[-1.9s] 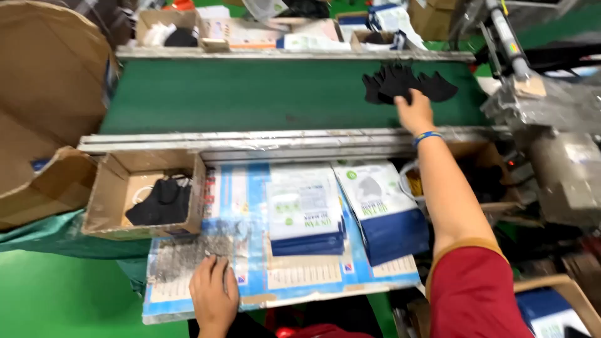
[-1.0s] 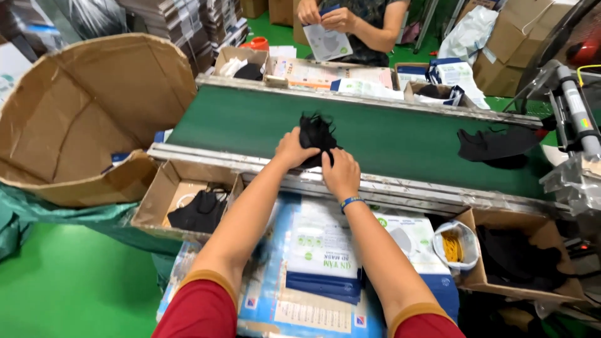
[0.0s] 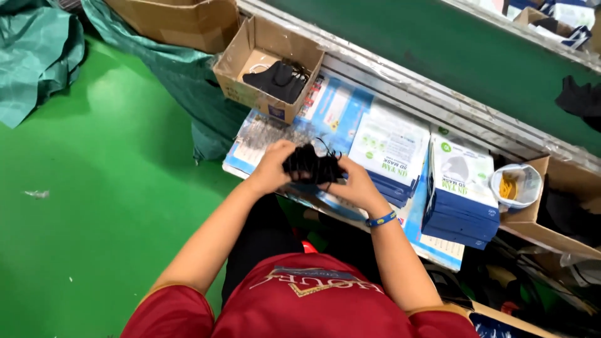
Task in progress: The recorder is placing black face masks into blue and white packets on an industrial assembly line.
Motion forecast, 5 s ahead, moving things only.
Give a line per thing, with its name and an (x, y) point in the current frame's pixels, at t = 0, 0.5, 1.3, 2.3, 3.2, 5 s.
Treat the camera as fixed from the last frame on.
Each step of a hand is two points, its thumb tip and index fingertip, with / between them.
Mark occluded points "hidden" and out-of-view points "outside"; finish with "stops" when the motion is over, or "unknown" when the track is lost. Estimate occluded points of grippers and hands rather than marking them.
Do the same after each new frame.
stack of black face masks: (314, 165) (317, 169) (310, 183) (348, 224) (334, 179) hidden
left hand: (306, 173)/(301, 149) (312, 187)/(305, 147) (296, 174)/(301, 154) (353, 222)/(356, 198) (326, 169)/(328, 156) (345, 229)/(352, 229)
right hand: (319, 184)/(324, 164) (310, 184)/(326, 164) (318, 179)/(326, 167) (369, 185)/(368, 177) (355, 160)/(354, 147) unknown

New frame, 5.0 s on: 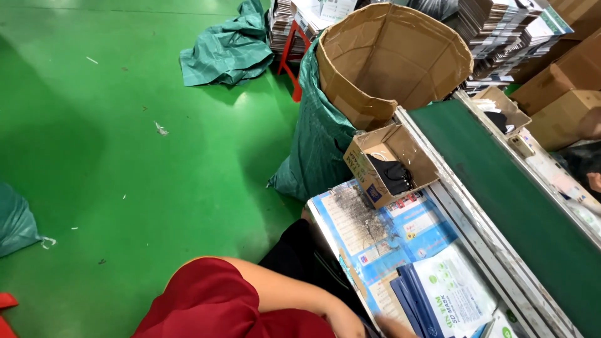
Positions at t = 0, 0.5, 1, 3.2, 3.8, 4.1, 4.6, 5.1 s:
blue and white mask packet: hidden (390, 327) outside hidden hidden hidden hidden hidden
stack of black face masks: hidden hidden hidden outside (600, 297) (526, 222) (532, 223) (419, 266)
left hand: outside (388, 324)/(403, 302) outside/(397, 335) (376, 249)/(383, 244) (376, 253)/(381, 248) (478, 241)/(484, 230) (525, 231)/(522, 207) (400, 270)/(434, 216)

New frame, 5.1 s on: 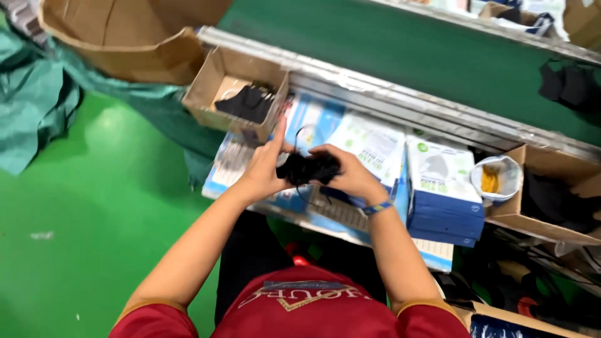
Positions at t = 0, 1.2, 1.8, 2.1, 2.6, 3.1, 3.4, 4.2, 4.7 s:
stack of black face masks: (308, 168) (299, 206) (346, 217) (346, 219) (343, 189) (315, 180) hidden hidden hidden
blue and white mask packet: (366, 150) (366, 150) (370, 148) (370, 147) (367, 150) (348, 169) (333, 186) (326, 246) (344, 248)
left hand: (300, 184)/(282, 119) (283, 221)/(282, 198) (348, 209)/(352, 177) (350, 211)/(350, 194) (336, 186)/(343, 171) (323, 167)/(321, 162) (317, 187)/(334, 178) (318, 240)/(318, 213) (329, 238)/(321, 232)
right hand: (316, 181)/(312, 154) (304, 226)/(302, 211) (359, 174)/(364, 175) (368, 157)/(371, 155) (369, 149)/(359, 145) (326, 181)/(329, 154) (304, 218)/(296, 194) (336, 233)/(332, 231) (372, 229)/(369, 225)

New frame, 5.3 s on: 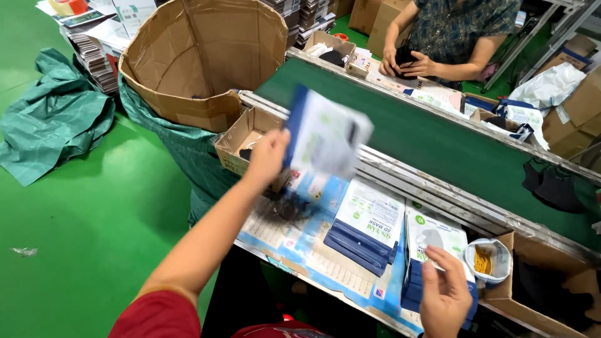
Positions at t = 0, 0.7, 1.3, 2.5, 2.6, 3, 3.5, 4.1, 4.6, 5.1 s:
blue and white mask packet: (325, 133) (300, 97) (300, 97) (300, 97) (300, 97) (300, 97) hidden hidden hidden hidden
stack of black face masks: (556, 188) (556, 188) (556, 188) (556, 188) (556, 188) (556, 188) (405, 138) (409, 141) (391, 167) (309, 245)
left hand: (289, 139)/(292, 145) (286, 226)/(286, 210) (288, 231)/(287, 217) (288, 230)/(288, 218) (288, 230)/(287, 217) (285, 232)/(282, 221) (306, 221)/(303, 206) (403, 131)/(379, 125) (387, 171)/(370, 130) (301, 267)/(296, 218)
right hand: (427, 263)/(426, 252) (362, 291)/(363, 274) (357, 280)/(357, 269) (351, 277)/(353, 278) (351, 276)/(352, 277) (462, 191)/(477, 179) (397, 160)/(409, 153) (404, 155)/(418, 149) (421, 160)/(414, 153) (310, 266)/(313, 244)

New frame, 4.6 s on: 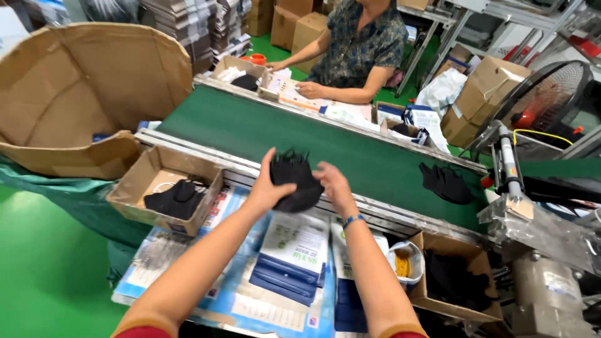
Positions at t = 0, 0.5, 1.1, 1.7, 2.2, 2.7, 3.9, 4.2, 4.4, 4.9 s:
stack of black face masks: (295, 182) (201, 293) (170, 334) outside outside outside outside (241, 324) (231, 316) (223, 302)
blue and white mask packet: (291, 252) (291, 252) (291, 252) (291, 252) (292, 248) (283, 261) (289, 253) (286, 255) (284, 263) (279, 281)
left hand: (295, 186)/(272, 146) (217, 306)/(202, 253) (202, 311)/(199, 281) outside/(177, 337) (265, 337)/(266, 315) (265, 329)/(266, 305) (265, 334)/(273, 315) (251, 308)/(263, 292) (247, 295)/(259, 275) (252, 296)/(260, 287)
right hand: (329, 168)/(324, 162) (228, 302)/(230, 276) (211, 313)/(210, 288) (259, 314)/(257, 301) (283, 284)/(287, 284) (266, 292)/(271, 287) (283, 269)/(279, 259) (292, 274)/(283, 267) (286, 281)/(277, 272) (257, 306)/(261, 277)

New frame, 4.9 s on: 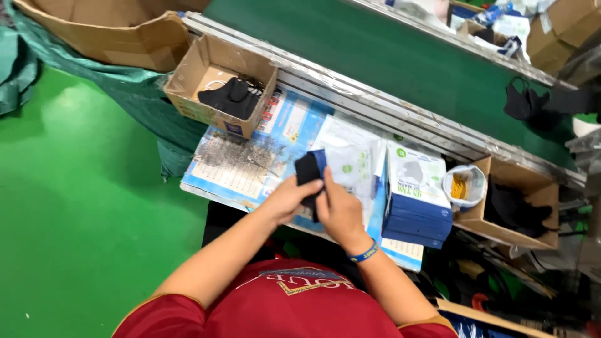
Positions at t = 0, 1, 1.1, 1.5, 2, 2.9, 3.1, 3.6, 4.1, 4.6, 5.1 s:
blue and white mask packet: (346, 174) (341, 246) (341, 246) (348, 249) (281, 55) hidden hidden hidden hidden hidden hidden
stack of black face masks: hidden (541, 102) (541, 102) (541, 102) (541, 102) (541, 102) (541, 102) (541, 102) (484, 74) (388, 35) (392, 47)
left hand: (319, 185)/(325, 179) (331, 235)/(335, 222) (333, 229)/(335, 205) (340, 235)/(336, 228) (261, 93)/(263, 96) (293, 175)/(287, 154) (293, 175)/(287, 154) (293, 175)/(288, 154) (293, 180)/(290, 158) (346, 75)/(342, 57) (385, 65)/(368, 40)
right hand: (326, 193)/(332, 167) (342, 228)/(339, 223) (344, 224)/(342, 220) (360, 228)/(359, 225) (402, 204)/(402, 193) (336, 201)/(365, 184) (333, 202)/(360, 183) (335, 203)/(357, 184) (464, 97)/(497, 93) (379, 63)/(398, 51) (386, 73)/(402, 56)

